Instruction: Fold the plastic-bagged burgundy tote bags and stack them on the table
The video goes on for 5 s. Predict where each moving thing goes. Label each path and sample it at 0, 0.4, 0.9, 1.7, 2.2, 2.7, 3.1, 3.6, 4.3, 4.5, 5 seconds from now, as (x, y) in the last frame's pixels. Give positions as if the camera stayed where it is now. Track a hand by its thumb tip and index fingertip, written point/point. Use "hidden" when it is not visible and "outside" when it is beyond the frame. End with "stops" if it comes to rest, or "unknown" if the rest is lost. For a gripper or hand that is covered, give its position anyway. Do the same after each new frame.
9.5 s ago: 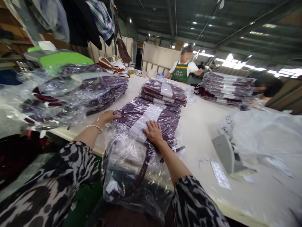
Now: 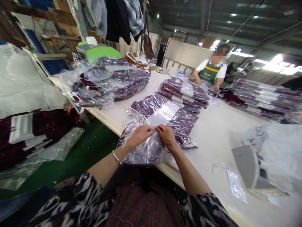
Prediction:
left hand: (151, 133)/(151, 135) (152, 128)/(154, 128) (153, 125)/(154, 127) (150, 124)/(150, 126) (151, 124)/(149, 125) (152, 125)/(149, 125) (150, 123)/(148, 125) (150, 123)/(149, 126) (151, 125)/(151, 127) (150, 125)/(151, 127) (148, 125)/(150, 123)
right hand: (156, 128)/(156, 130) (154, 126)/(154, 128) (155, 126)/(154, 128) (175, 144)/(174, 136) (225, 156)/(224, 152) (280, 178)/(272, 180) (288, 187)/(284, 188) unknown

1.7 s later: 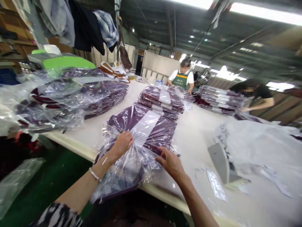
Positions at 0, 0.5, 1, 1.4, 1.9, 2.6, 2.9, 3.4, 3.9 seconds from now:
plastic-bagged burgundy tote bag: (139, 137) (140, 132) (139, 130) (139, 131) stops
left hand: (132, 139)/(132, 141) (133, 138)/(131, 140) (134, 139)/(131, 139) (132, 138)/(130, 140) (132, 138)/(131, 140) (132, 140)/(133, 142) (132, 140)/(133, 143) (130, 140)/(132, 138) (128, 141)/(127, 135)
right hand: (159, 156)/(158, 147) (203, 160)/(202, 156) (244, 168)/(239, 171) (250, 175)/(248, 176) unknown

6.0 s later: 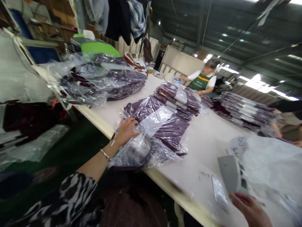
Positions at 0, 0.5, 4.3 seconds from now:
plastic-bagged burgundy tote bag: (151, 128) (153, 127) (177, 90)
left hand: (139, 132)/(138, 125) (138, 132)/(139, 125) (137, 85)/(133, 79)
right hand: (222, 183)/(227, 184) (142, 132)/(140, 127) (168, 94)/(170, 92)

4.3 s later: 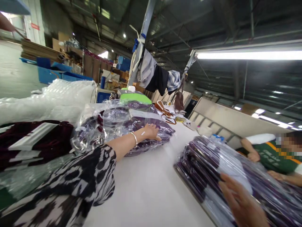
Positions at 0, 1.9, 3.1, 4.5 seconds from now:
plastic-bagged burgundy tote bag: (134, 121) (139, 131) (133, 128) hidden
left hand: (160, 140)/(159, 131) (114, 138)/(113, 130) (113, 137)/(114, 129) unknown

